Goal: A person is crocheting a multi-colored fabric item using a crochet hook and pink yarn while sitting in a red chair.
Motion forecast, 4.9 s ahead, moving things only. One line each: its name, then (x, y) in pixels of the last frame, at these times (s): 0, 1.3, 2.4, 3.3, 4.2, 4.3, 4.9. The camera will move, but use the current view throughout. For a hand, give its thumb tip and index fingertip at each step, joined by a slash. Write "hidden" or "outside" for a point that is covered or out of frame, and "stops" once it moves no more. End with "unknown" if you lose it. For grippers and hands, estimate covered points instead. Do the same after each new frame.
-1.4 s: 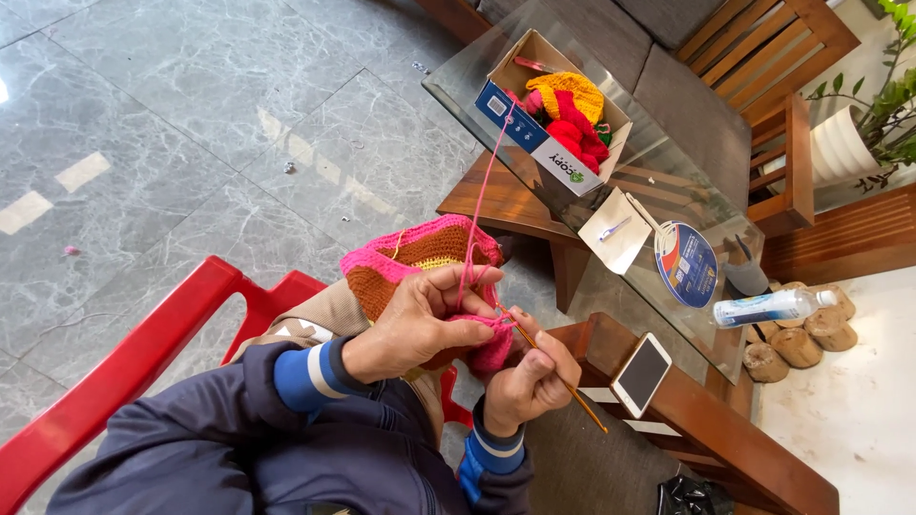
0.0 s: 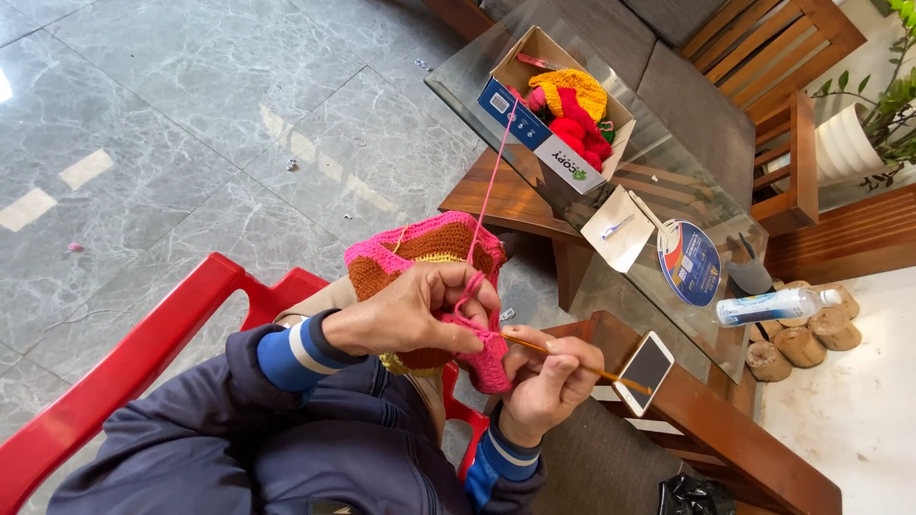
pink, brown and yellow crocheted fabric: (432, 286) (432, 294) (434, 288) (431, 282) (455, 313) (458, 319) (430, 287)
orange crochet hook: (570, 359) (563, 355) (556, 329) (505, 353) (574, 370) (574, 388) (525, 365)
left hand: (482, 345)/(493, 309) (459, 332)/(489, 254) (479, 323)/(497, 259) (481, 328)/(490, 256) (469, 314)/(458, 305) (457, 321)/(424, 323) (502, 346)/(489, 232)
right hand: (571, 359)/(554, 349) (541, 338)/(533, 335) (561, 329)/(546, 323) (489, 331)/(495, 324) (564, 370)/(561, 358) (576, 384)/(568, 373) (518, 347)/(524, 333)

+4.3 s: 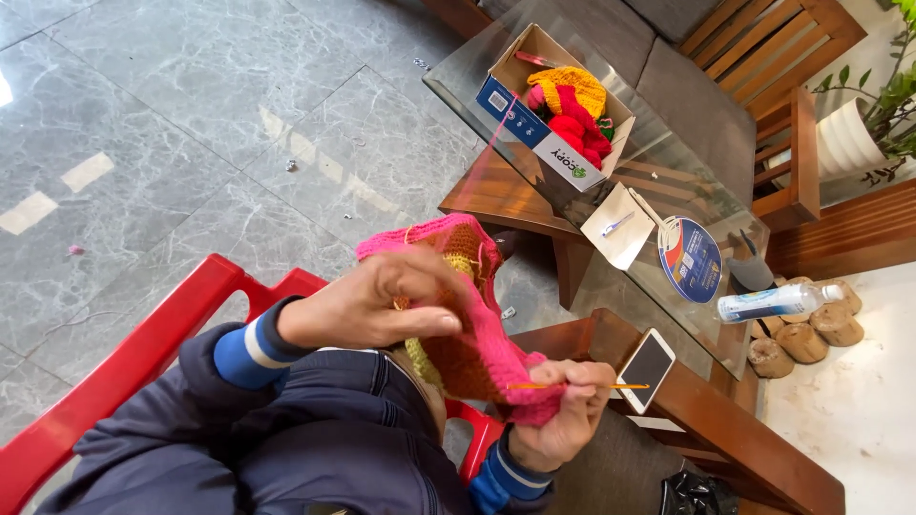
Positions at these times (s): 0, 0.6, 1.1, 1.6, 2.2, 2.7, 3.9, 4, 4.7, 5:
pink, brown and yellow crocheted fabric: (458, 318) (430, 285) (435, 292) (431, 286) (428, 284) (432, 293) (432, 298) (432, 299) (428, 285) (429, 285)
orange crochet hook: (575, 386) (526, 364) (565, 374) (537, 362) (515, 345) (547, 374) (534, 379) (541, 371) (538, 343) (530, 347)
left hand: (457, 319)/(423, 322) (502, 345)/(489, 230) (486, 336)/(492, 228) (496, 345)/(502, 246) (487, 341)/(483, 233) (475, 325)/(495, 248) (452, 325)/(494, 279) (456, 326)/(493, 283) (493, 346)/(506, 260) (494, 335)/(502, 257)
right hand: (576, 382)/(569, 372) (519, 345)/(525, 331) (555, 360)/(551, 350) (527, 344)/(526, 335) (501, 334)/(503, 324) (541, 364)/(546, 351) (531, 374)/(529, 363) (543, 367)/(544, 357) (542, 345)/(543, 336) (521, 338)/(523, 326)

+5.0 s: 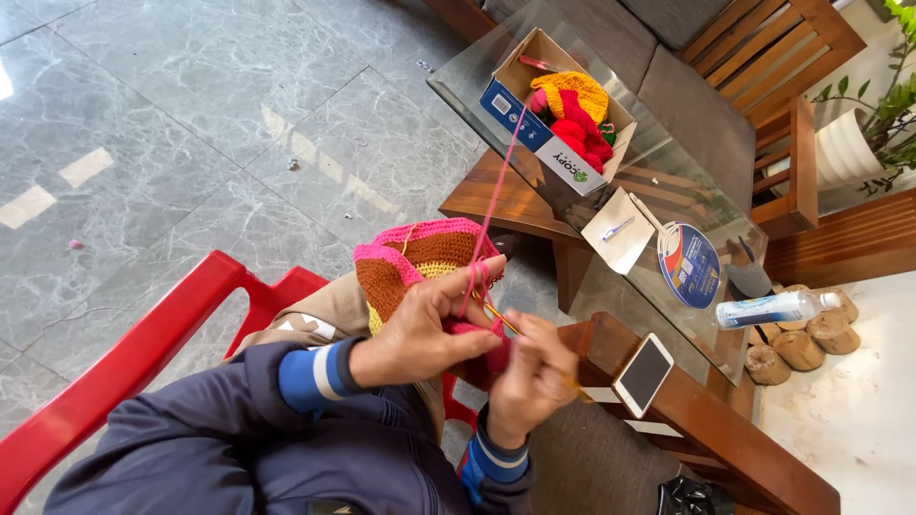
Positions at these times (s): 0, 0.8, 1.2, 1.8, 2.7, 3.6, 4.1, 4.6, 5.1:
pink, brown and yellow crocheted fabric: (432, 286) (431, 296) (432, 300) (434, 298) (436, 299) (453, 309) (434, 325) stops
orange crochet hook: (532, 349) (521, 367) (525, 384) (556, 343) (552, 353) (573, 466) (543, 370) (561, 350) (559, 344)
left hand: (497, 336)/(505, 259) (473, 314)/(496, 279) (459, 306)/(470, 286) (471, 308)/(478, 296) (476, 305)/(492, 289) (414, 416)/(409, 425) (492, 340)/(488, 219) (491, 348)/(490, 220) (482, 345)/(500, 242)
right hand: (524, 340)/(525, 328) (520, 366)/(529, 355) (524, 381)/(523, 372) (558, 340)/(556, 330) (549, 344)/(551, 333) (568, 455)/(550, 449) (547, 368)/(551, 353) (569, 351)/(559, 339) (571, 351)/(562, 339)

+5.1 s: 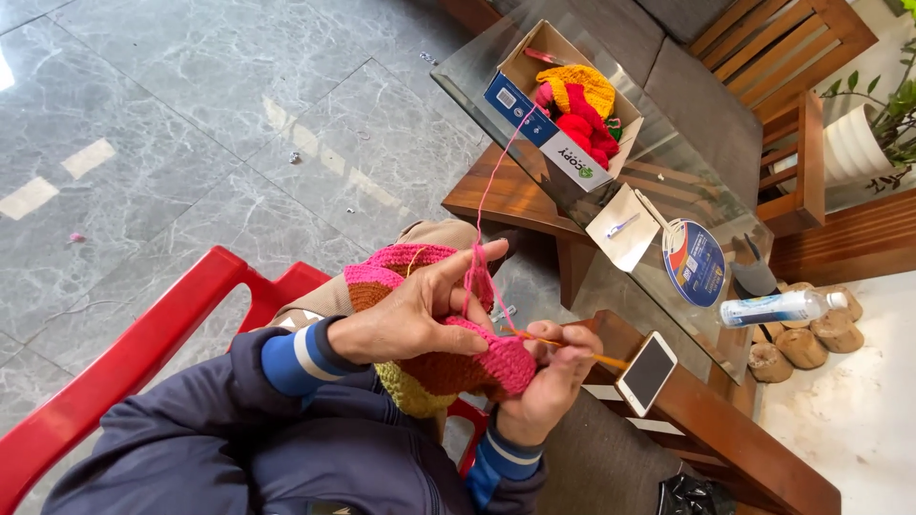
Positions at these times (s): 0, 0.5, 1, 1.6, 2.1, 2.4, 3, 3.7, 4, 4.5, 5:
pink, brown and yellow crocheted fabric: (432, 329) (430, 324) (431, 326) (428, 324) (429, 324) (429, 325) (436, 335) (433, 339) (442, 351) (433, 350) (443, 358)
orange crochet hook: (564, 346) (520, 373) (565, 379) (519, 359) (564, 381) (541, 345) (520, 339) (535, 357) (540, 357) (533, 373) (543, 376)
left hand: (485, 348)/(505, 242) (495, 337)/(506, 241) (483, 331)/(505, 253) (497, 347)/(494, 239) (481, 325)/(505, 257) (492, 338)/(504, 246) (444, 255)/(409, 266) (466, 372)/(491, 214) (481, 309)/(471, 276) (467, 343)/(506, 237) (479, 282)/(450, 279)
right hand: (576, 353)/(566, 341) (514, 355)/(518, 345) (567, 379)/(556, 367) (515, 351)/(514, 341) (572, 376)/(563, 362) (543, 341)/(535, 332) (521, 333)/(501, 336) (557, 354)/(533, 353) (558, 352)/(536, 350) (551, 364)/(527, 366) (564, 370)/(540, 372)

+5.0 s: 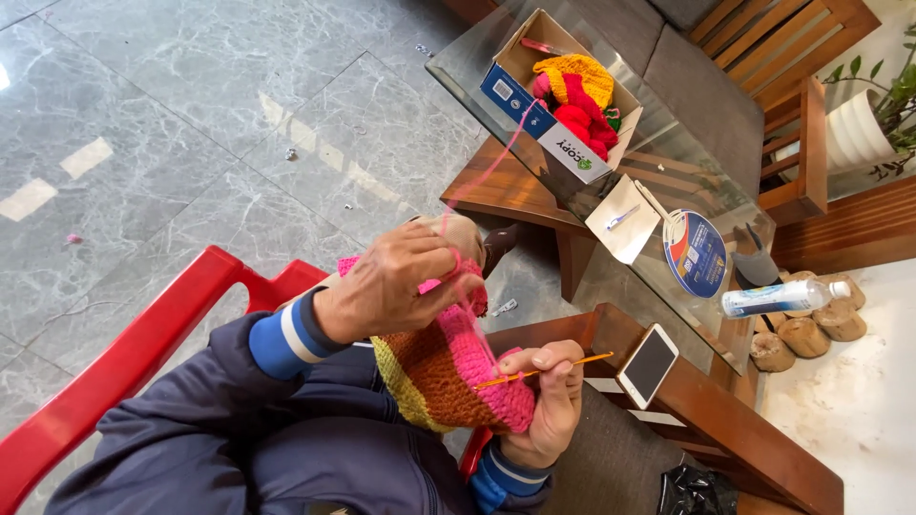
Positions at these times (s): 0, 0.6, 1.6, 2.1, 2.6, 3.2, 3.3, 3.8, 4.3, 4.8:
pink, brown and yellow crocheted fabric: (441, 355) (421, 311) (422, 330) (422, 330) (422, 330) (429, 332) (438, 342) (427, 334) (424, 330) (421, 328)
orange crochet hook: (542, 370) (531, 364) (562, 375) (557, 389) (554, 344) (553, 332) (553, 335) (547, 344) (549, 332) (540, 374)
left hand: (476, 277)/(446, 274) (517, 343)/(517, 256) (476, 330)/(484, 305) (476, 345)/(482, 307) (480, 347)/(489, 302) (477, 317)/(494, 239) (465, 287)/(476, 233) (468, 367)/(486, 227) (479, 338)/(503, 255) (483, 325)/(495, 253)
right hand: (564, 364)/(539, 367) (528, 362)/(537, 341) (573, 378)/(553, 361) (557, 389)/(553, 373) (568, 346)/(546, 342) (548, 323)/(533, 320) (553, 328)/(535, 325) (545, 340)/(535, 327) (566, 335)/(548, 330) (535, 354)/(517, 329)

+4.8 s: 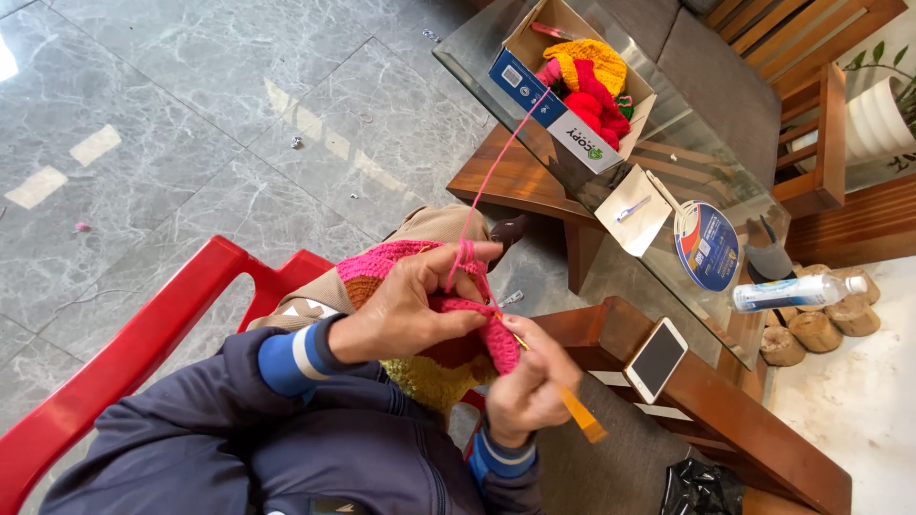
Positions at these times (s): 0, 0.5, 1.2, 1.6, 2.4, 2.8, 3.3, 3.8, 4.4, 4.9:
pink, brown and yellow crocheted fabric: (426, 323) (425, 326) (443, 344) (429, 320) (427, 327) (428, 328) (447, 355) (439, 339) (424, 321) (449, 345)
orange crochet hook: (547, 372) (562, 380) (547, 357) (549, 359) (576, 373) (558, 348) (547, 377) (565, 367) (534, 352) (553, 380)
left hand: (489, 321)/(502, 248) (476, 323)/(491, 300) (471, 323)/(450, 304) (480, 394)/(521, 265) (491, 342)/(518, 266) (501, 341)/(525, 275) (461, 318)/(429, 317) (515, 350)/(533, 247) (502, 331)/(512, 249) (486, 328)/(506, 270)
right hand: (542, 351)/(524, 326) (570, 383)/(558, 367) (558, 355)/(539, 357) (568, 357)/(546, 359) (579, 371)/(565, 353) (555, 341)/(537, 336) (561, 370)/(536, 375) (565, 369)/(555, 349) (527, 344)/(529, 323) (547, 373)/(542, 353)

